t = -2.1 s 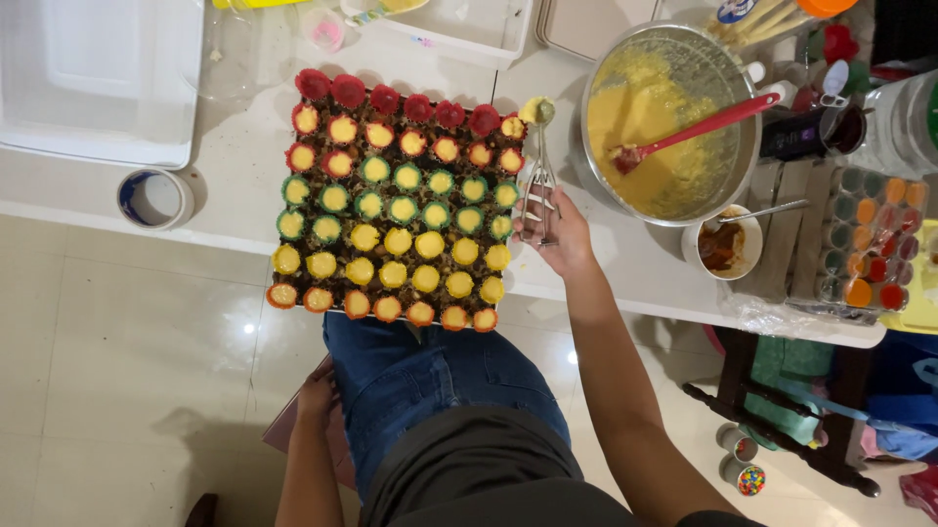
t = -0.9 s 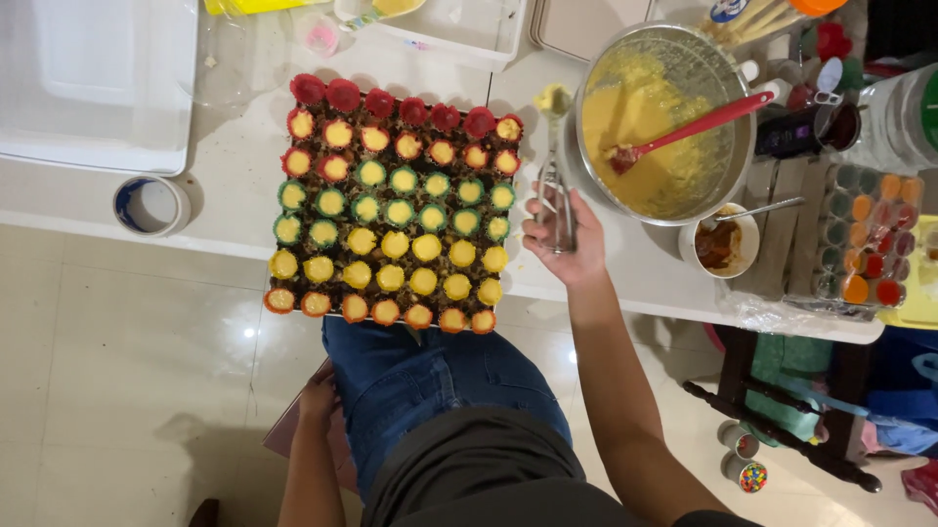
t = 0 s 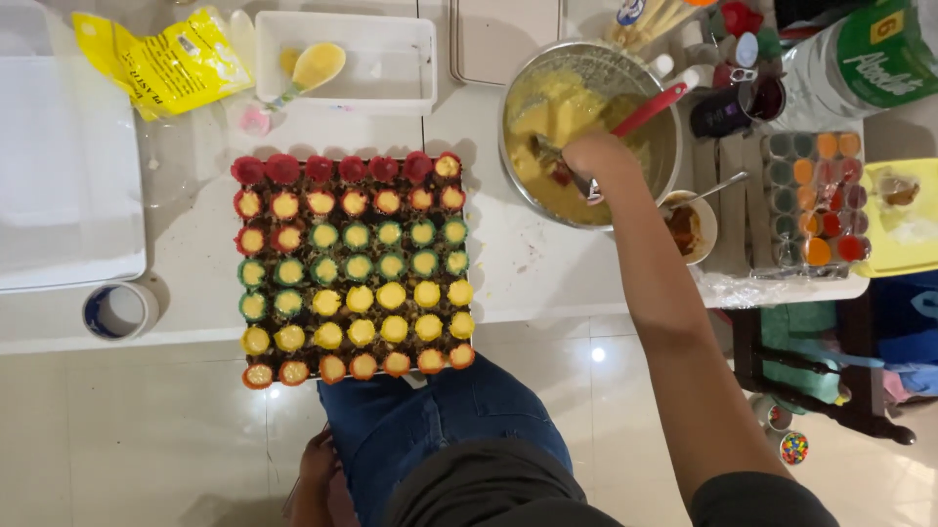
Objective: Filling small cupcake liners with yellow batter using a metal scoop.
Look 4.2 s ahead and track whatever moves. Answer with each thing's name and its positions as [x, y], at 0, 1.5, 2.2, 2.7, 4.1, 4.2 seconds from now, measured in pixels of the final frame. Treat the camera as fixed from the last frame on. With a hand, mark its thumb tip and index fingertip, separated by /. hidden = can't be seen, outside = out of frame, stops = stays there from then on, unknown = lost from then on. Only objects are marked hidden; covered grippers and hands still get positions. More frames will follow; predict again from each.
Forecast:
metal batter scoop: [566, 167] [595, 245] [589, 251] [584, 248] [461, 200] [461, 200]
left hand: [330, 440]/[335, 427] [332, 439]/[332, 424] [341, 458]/[339, 438] [339, 449]/[341, 439] [341, 460]/[341, 451] [336, 456]/[336, 448]
right hand: [574, 160]/[575, 174] [608, 264]/[571, 260] [609, 270]/[571, 263] [604, 266]/[567, 258] [477, 209]/[469, 222] [478, 208]/[469, 222]

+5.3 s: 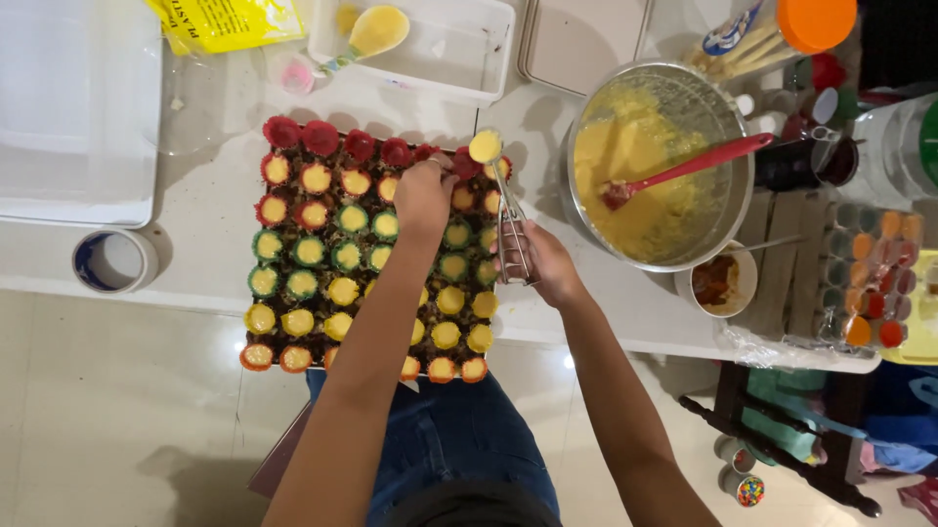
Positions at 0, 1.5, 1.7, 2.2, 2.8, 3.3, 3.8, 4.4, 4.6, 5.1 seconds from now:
metal batter scoop: [506, 206] [497, 198] [496, 197] [496, 197] [500, 201] [506, 216] [661, 234] [622, 202] [618, 199] [675, 228]
left hand: [455, 176]/[446, 167] [455, 187]/[443, 168] [456, 186]/[444, 171] [456, 185]/[444, 171] [412, 223]/[402, 203] [341, 332]/[332, 312] [329, 344]/[331, 324] [308, 352]/[308, 329] [246, 370]/[245, 349] [258, 365]/[261, 341]
right hand: [529, 219]/[498, 230] [512, 230]/[519, 229] [511, 228]/[519, 227] [510, 230]/[518, 231] [514, 225]/[510, 236] [527, 230]/[499, 239] [664, 273]/[633, 272] [622, 194]/[619, 214] [621, 193]/[615, 210] [699, 238]/[657, 254]

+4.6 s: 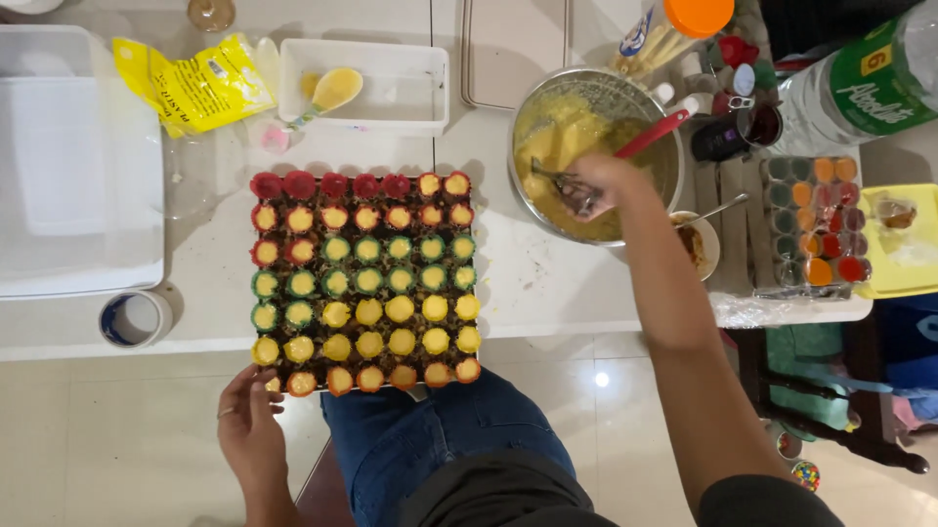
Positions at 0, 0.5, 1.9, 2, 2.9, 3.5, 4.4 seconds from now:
metal batter scoop: [567, 184] [609, 191] [563, 266] [565, 263] [560, 270] [466, 238] [425, 215]
left hand: [257, 386]/[255, 368] [267, 379]/[267, 359] [288, 387]/[289, 370] [285, 384]/[285, 369] [257, 384]/[255, 366] [240, 298]/[219, 280] [257, 297]/[214, 270]
right hand: [568, 178]/[567, 194] [631, 195]/[600, 217] [579, 283]/[547, 277] [581, 280]/[549, 276] [573, 286]/[539, 273] [489, 247]/[460, 254] [443, 237]/[453, 236]

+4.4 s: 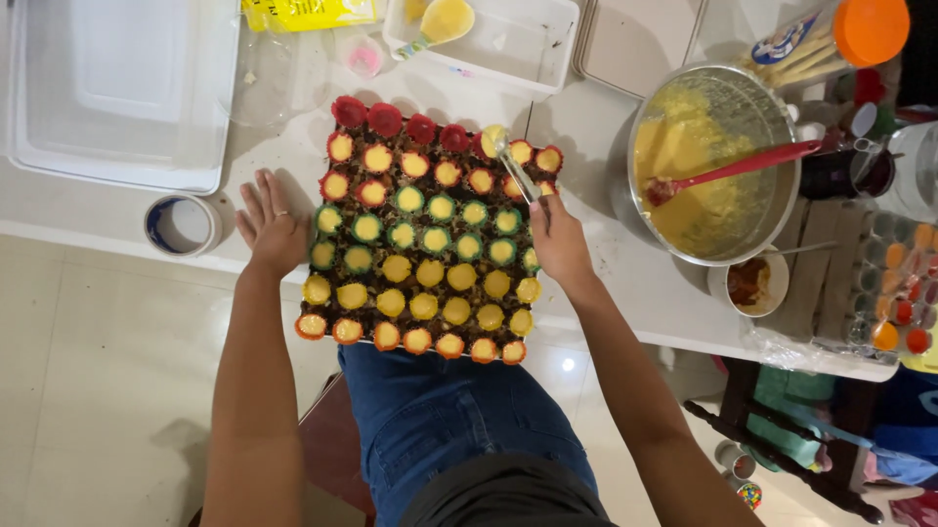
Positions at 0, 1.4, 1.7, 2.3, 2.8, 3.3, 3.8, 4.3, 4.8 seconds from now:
metal batter scoop: [519, 176] [529, 169] [527, 168] [525, 173] [526, 188] [485, 165] [489, 167] stops
right hand: [533, 205]/[539, 206] [543, 203]/[550, 204] [541, 203]/[548, 201] [541, 201]/[532, 210] [547, 198]/[516, 210] [499, 186]/[510, 192] [508, 188]/[517, 197] [510, 187]/[519, 201] [514, 188]/[524, 202]

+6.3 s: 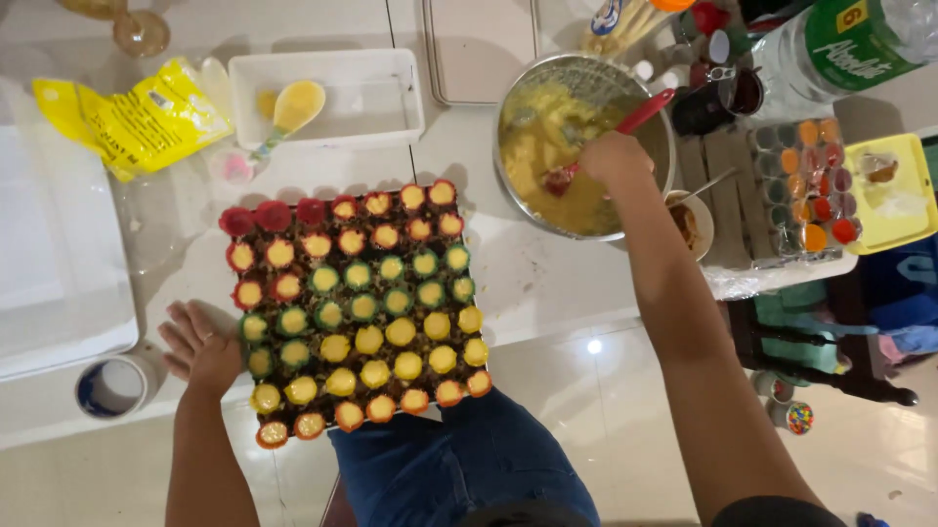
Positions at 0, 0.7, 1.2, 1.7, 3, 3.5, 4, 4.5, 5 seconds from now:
metal batter scoop: [580, 145] [605, 169] [610, 231] [580, 259] [579, 261] [385, 237] [337, 235] [339, 233] [345, 233]
right hand: [591, 148]/[601, 161] [627, 164]/[612, 192] [636, 257]/[591, 260] [596, 276]/[560, 273] [591, 279]/[559, 273] [414, 248]/[398, 258] [359, 252]/[375, 246] [361, 249]/[382, 250] [365, 246]/[380, 261]

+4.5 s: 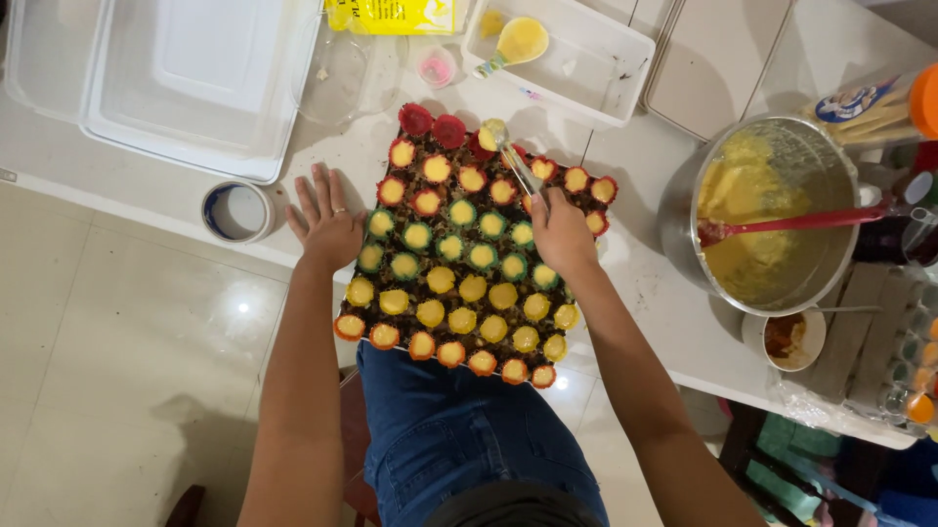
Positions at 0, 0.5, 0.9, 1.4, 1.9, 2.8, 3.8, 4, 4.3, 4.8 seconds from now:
metal batter scoop: [519, 170] [523, 172] [525, 175] [531, 181] [548, 183] [550, 184] [538, 211] [548, 204] [634, 226] [787, 274]
right hand: [535, 195]/[545, 205] [539, 195]/[536, 215] [544, 195]/[531, 212] [552, 193]/[530, 222] [562, 210]/[568, 213] [563, 215]/[570, 217] [560, 220]/[526, 233] [569, 214]/[532, 227] [654, 250]/[611, 253] [804, 278]/[795, 319]

